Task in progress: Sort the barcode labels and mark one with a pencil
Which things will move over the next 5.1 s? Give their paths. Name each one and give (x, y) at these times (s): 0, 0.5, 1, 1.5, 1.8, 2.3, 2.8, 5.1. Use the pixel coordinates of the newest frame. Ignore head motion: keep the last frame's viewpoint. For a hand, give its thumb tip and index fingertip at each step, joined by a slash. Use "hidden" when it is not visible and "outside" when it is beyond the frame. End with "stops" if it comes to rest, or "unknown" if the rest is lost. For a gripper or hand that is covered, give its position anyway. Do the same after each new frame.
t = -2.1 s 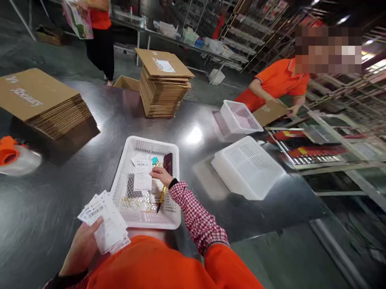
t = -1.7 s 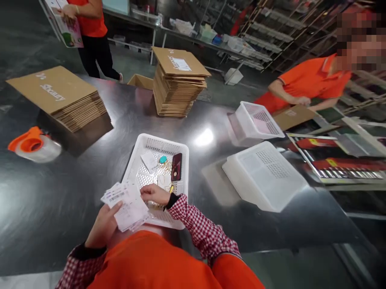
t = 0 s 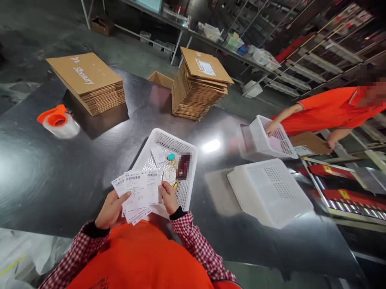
stack of white barcode labels: (135, 195) (134, 196) (133, 199) (134, 198) (134, 197) (134, 203) (138, 218) (96, 200)
left hand: (132, 191)/(134, 182) (133, 191)/(134, 181) (130, 191)/(136, 186) (130, 190)/(134, 185) (131, 191)/(135, 184) (130, 195)/(135, 188) (132, 210)/(137, 201) (92, 205)/(97, 194)
right hand: (158, 185)/(156, 185) (144, 193)/(145, 188) (158, 186)/(156, 184) (149, 190)/(148, 194) (143, 197)/(144, 190) (146, 202)/(142, 193) (152, 215)/(142, 206) (168, 192)/(170, 192)

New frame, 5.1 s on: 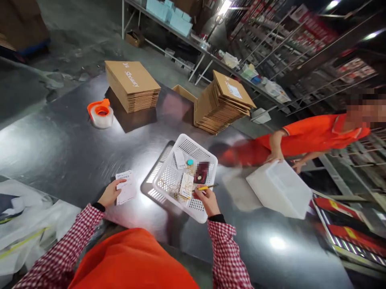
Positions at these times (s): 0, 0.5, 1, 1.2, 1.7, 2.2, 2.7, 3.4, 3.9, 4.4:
stack of white barcode labels: (125, 187) (127, 185) (126, 184) (126, 184) (126, 184) (126, 185) (126, 185) (125, 185) (121, 181) (159, 187)
yellow pencil: (206, 188) (148, 206) (137, 199) (135, 199) (136, 198) (136, 198) (135, 198) (137, 196) (145, 206) hidden
left hand: (123, 190)/(126, 181) (123, 192)/(127, 181) (121, 191)/(126, 180) (121, 192)/(125, 181) (121, 192)/(126, 181) (120, 193)/(126, 181) (121, 193)/(126, 181) (121, 193)/(126, 181) (123, 184)/(120, 174) (162, 184)/(147, 166)
right hand: (195, 191)/(195, 192) (139, 199)/(138, 200) (130, 195)/(129, 193) (128, 194)/(127, 194) (128, 194)/(127, 196) (128, 193)/(126, 196) (127, 193)/(126, 196) (129, 193)/(127, 196) (147, 204)/(142, 196) (164, 193)/(162, 193)

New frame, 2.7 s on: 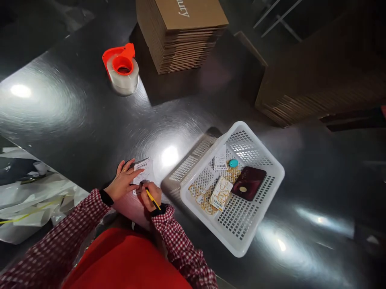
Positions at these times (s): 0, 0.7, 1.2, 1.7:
stack of white barcode labels: (143, 176) (142, 175) (138, 175) (192, 211)
yellow pencil: (152, 199) (155, 197) (162, 207) hidden
left hand: (136, 184)/(144, 171) (137, 184)/(144, 171) (139, 183)/(137, 165) (202, 221)/(179, 175)
right hand: (144, 189)/(142, 190) (146, 189)/(143, 191) (165, 205)/(161, 194) (197, 216)/(193, 213)

